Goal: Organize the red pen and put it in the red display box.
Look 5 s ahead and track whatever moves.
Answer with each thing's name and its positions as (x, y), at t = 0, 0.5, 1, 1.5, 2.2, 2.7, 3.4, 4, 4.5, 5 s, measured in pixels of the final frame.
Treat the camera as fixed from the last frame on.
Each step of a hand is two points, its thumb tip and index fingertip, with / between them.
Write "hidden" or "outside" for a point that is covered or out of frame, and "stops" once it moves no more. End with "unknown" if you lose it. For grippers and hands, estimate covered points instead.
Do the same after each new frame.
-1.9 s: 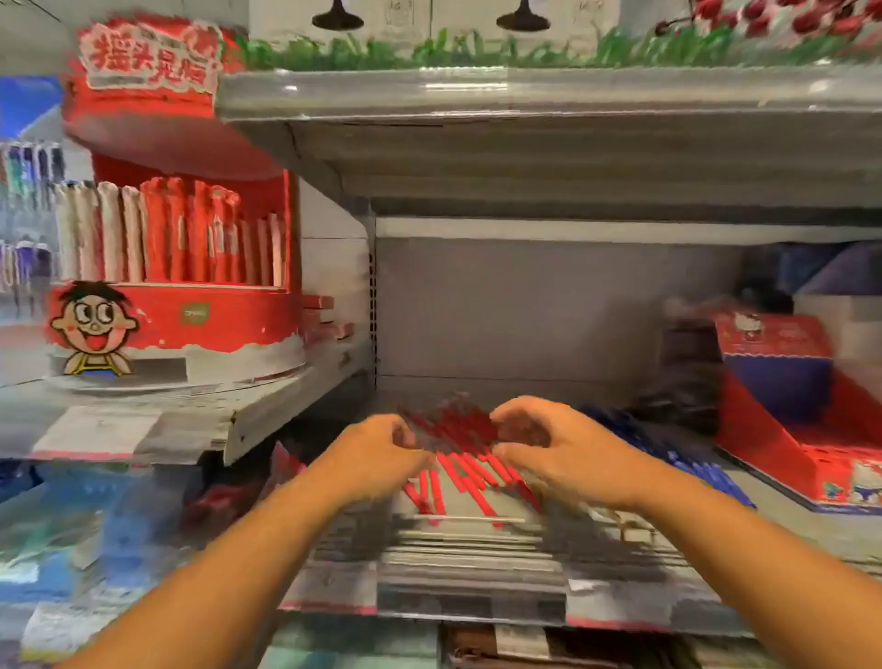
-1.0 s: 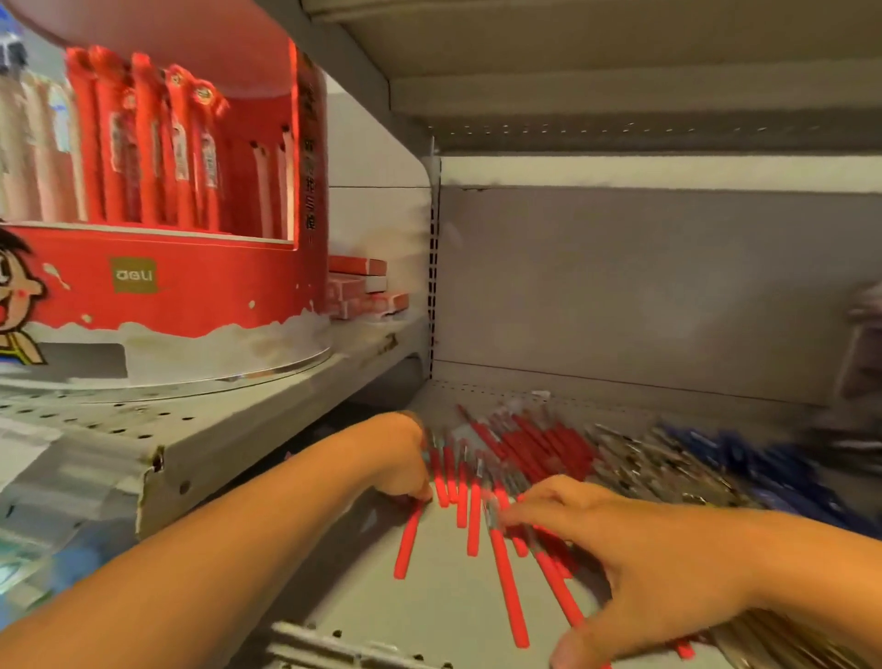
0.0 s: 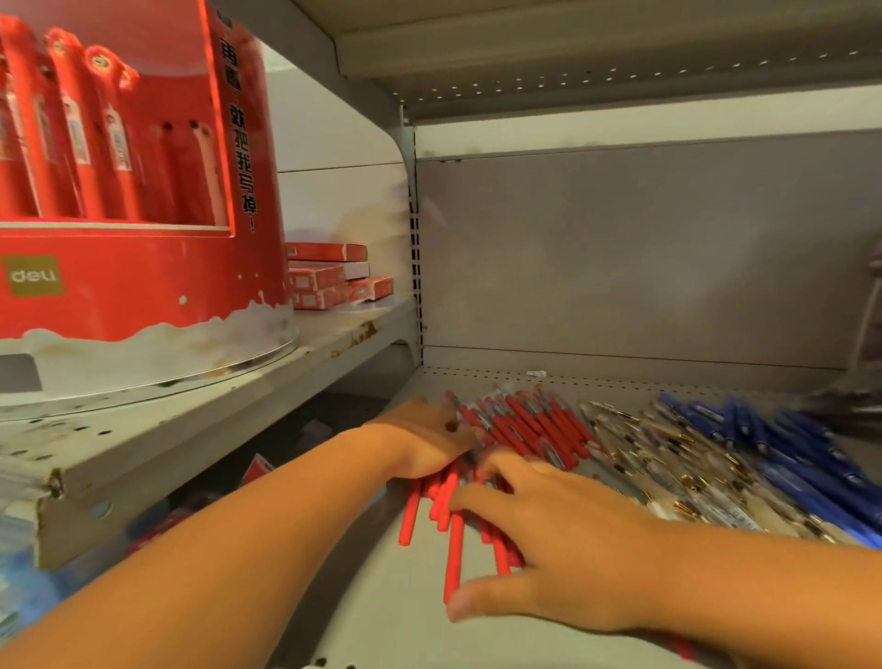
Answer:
bunch of red pens: (452, 499) (476, 490) (478, 503) (473, 505) (459, 502) (483, 500) (476, 495) (490, 501) (484, 498) (492, 508)
left hand: (486, 425)/(461, 433) (503, 429)/(472, 461) (516, 479)/(498, 474) (513, 485)/(479, 441) (498, 485)/(471, 507) (515, 428)/(498, 449) (505, 448)/(487, 431) (512, 460)/(484, 420) (511, 467)/(479, 419) (514, 471)/(480, 421)
right hand: (445, 611)/(435, 512) (490, 420)/(500, 426) (517, 422)/(534, 415) (523, 420)/(531, 424) (536, 453)/(538, 459) (507, 481)/(494, 447) (477, 549)/(483, 485) (444, 409)/(466, 421) (465, 405)/(481, 415) (467, 413)/(482, 412)

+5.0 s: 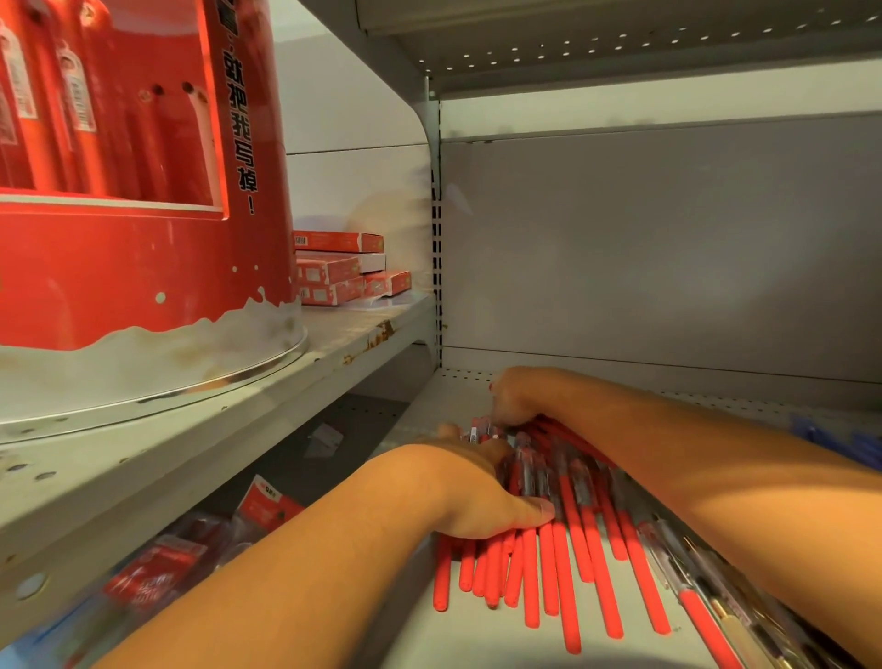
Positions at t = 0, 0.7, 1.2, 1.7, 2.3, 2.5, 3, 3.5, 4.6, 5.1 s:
bunch of red pens: (524, 541) (525, 539) (540, 536) (545, 540) (544, 541) (552, 544) (556, 543) (552, 541) (598, 542) (552, 511)
left hand: (557, 506)/(512, 440) (561, 510)/(509, 442) (586, 442)/(582, 454) (588, 466)/(585, 459) (573, 475)/(535, 479) (594, 500)/(540, 468) (615, 514)/(545, 476) (556, 455)/(538, 434) (673, 617)/(646, 471) (677, 621)/(661, 541)
right hand: (492, 426)/(508, 424) (595, 328)/(603, 304) (586, 384)/(583, 388) (542, 417)/(532, 428) (566, 448)/(547, 433) (599, 432)/(579, 418) (588, 435)/(588, 427) (608, 504)/(621, 508) (658, 478)/(644, 479) (619, 493)/(576, 462)

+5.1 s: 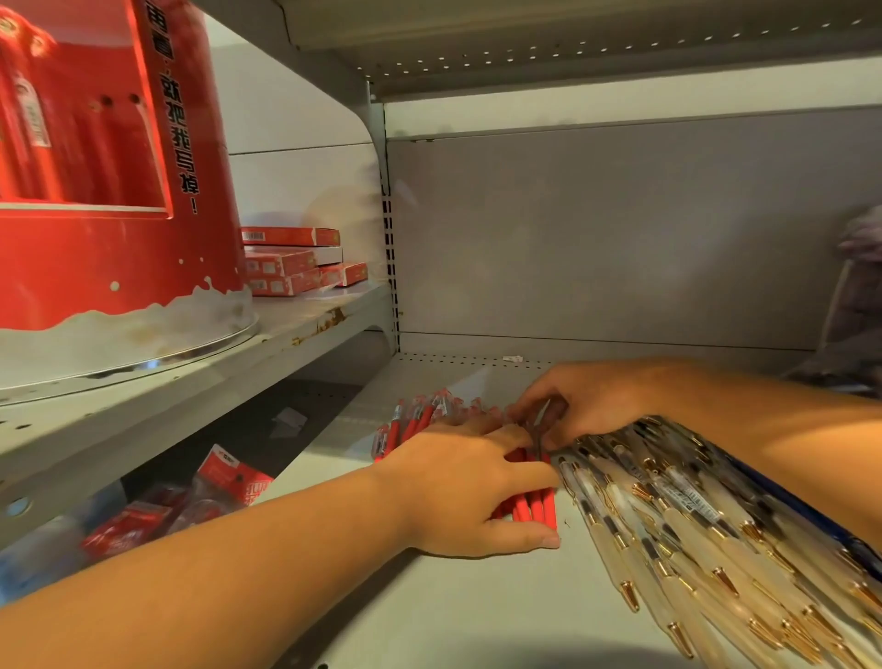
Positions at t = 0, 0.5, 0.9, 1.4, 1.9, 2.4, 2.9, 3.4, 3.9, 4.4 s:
bunch of red pens: (475, 462) (477, 453) (465, 449) (462, 448) (468, 465) (466, 460) (453, 457) (467, 461) stops
left hand: (556, 532)/(558, 477) (561, 532)/(555, 488) (557, 524)/(554, 482) (551, 519)/(555, 465) (466, 517)/(462, 415) (459, 494)/(454, 403) (459, 489)/(445, 430) (474, 419)/(435, 452) (490, 432)/(444, 389) (471, 425)/(449, 386)
right hand: (535, 446)/(503, 424) (539, 451)/(488, 414) (466, 385)/(448, 382) (455, 387)/(451, 391) (389, 368)/(390, 408) (443, 378)/(434, 375) (461, 490)/(447, 402) (510, 439)/(513, 443) (490, 485)/(495, 467) (463, 489)/(466, 435)

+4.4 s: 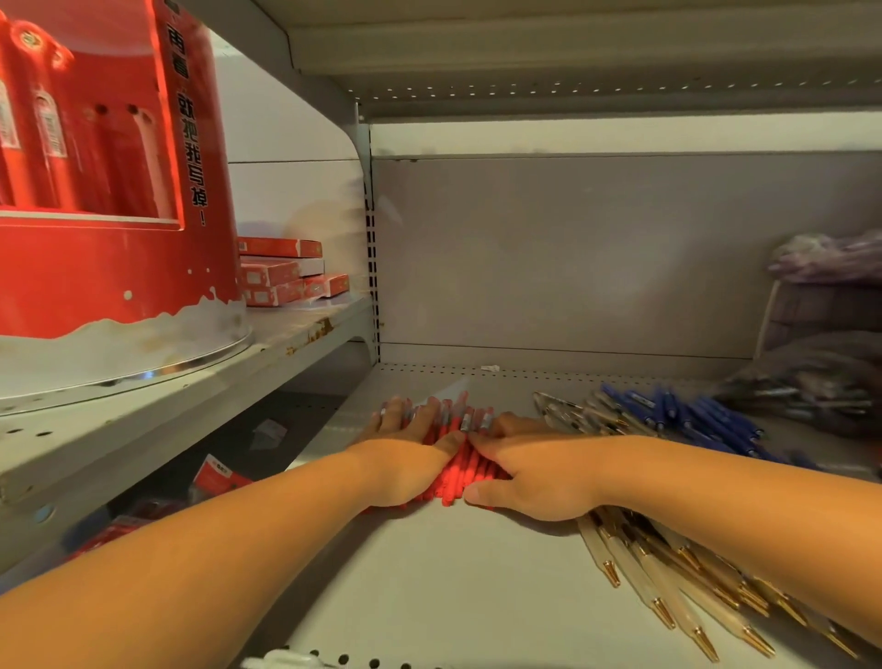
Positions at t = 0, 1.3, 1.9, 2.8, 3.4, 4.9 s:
bunch of red pens: (459, 462) (463, 454) (406, 437) stops
bunch of beige gold-tipped pens: (661, 538) (661, 538) (661, 538) (678, 515) (664, 516) (639, 522)
left hand: (461, 429)/(436, 394) (495, 506)/(472, 417) (543, 435)/(504, 450) (621, 462)/(594, 473) (581, 415)/(587, 433) (568, 427)/(570, 430)
right hand: (458, 489)/(456, 439) (459, 403)/(435, 410) (610, 435)/(612, 442) (655, 474)/(643, 426) (595, 417)/(591, 385) (528, 367)/(518, 391)

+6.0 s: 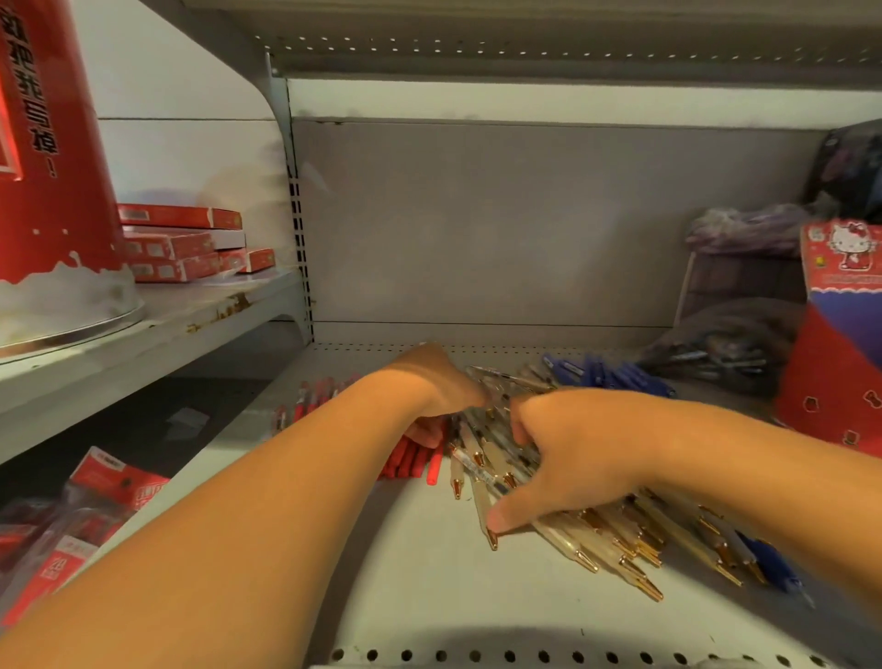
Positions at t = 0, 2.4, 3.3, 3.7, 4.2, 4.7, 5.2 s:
bunch of beige gold-tipped pens: (565, 490) (535, 468) (570, 475) (566, 465) (558, 464) (549, 463) (547, 448)
left hand: (497, 398)/(453, 405) (460, 426)/(461, 423) (516, 385)/(493, 376) (498, 405)/(464, 403) (477, 414)/(450, 399) (470, 409)/(459, 409) (471, 393)/(457, 402)
right hand: (480, 515)/(521, 459) (469, 556)/(474, 459) (547, 381)/(572, 386) (534, 441)/(553, 402) (519, 455)/(544, 427) (516, 436)/(533, 439) (502, 392)/(509, 400)

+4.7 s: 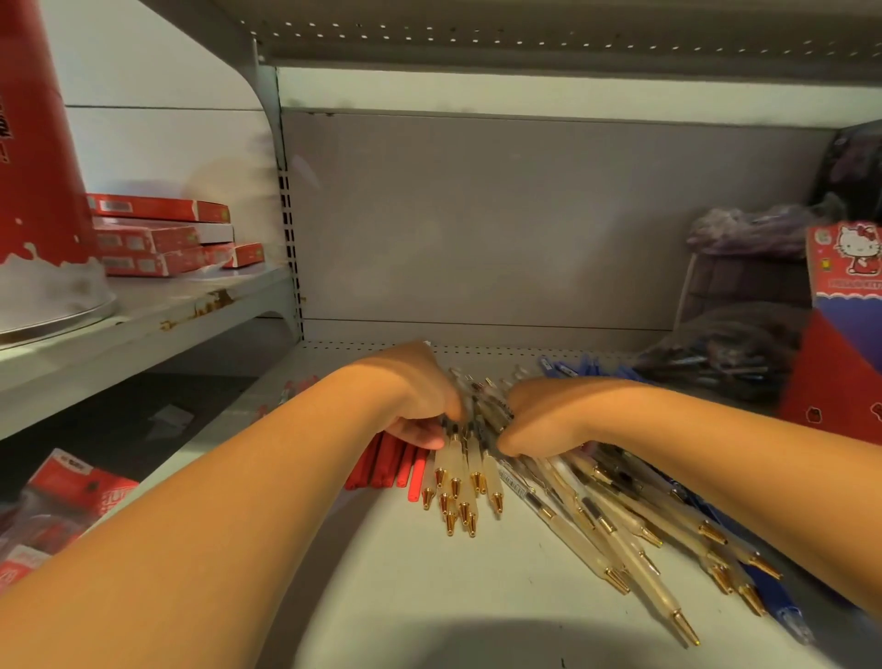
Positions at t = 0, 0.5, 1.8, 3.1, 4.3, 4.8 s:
bunch of beige gold-tipped pens: (537, 472) (536, 455) (514, 449) (521, 470) (530, 475) (529, 475)
left hand: (457, 414)/(445, 413) (458, 397)/(443, 406) (528, 408)/(509, 414) (499, 428)/(473, 413) (535, 439)/(522, 400) (548, 443)/(515, 409)
right hand: (504, 443)/(521, 446) (491, 396)/(498, 404) (507, 334)/(513, 344) (526, 447)/(517, 425) (536, 485)/(540, 423) (548, 470)/(552, 440)

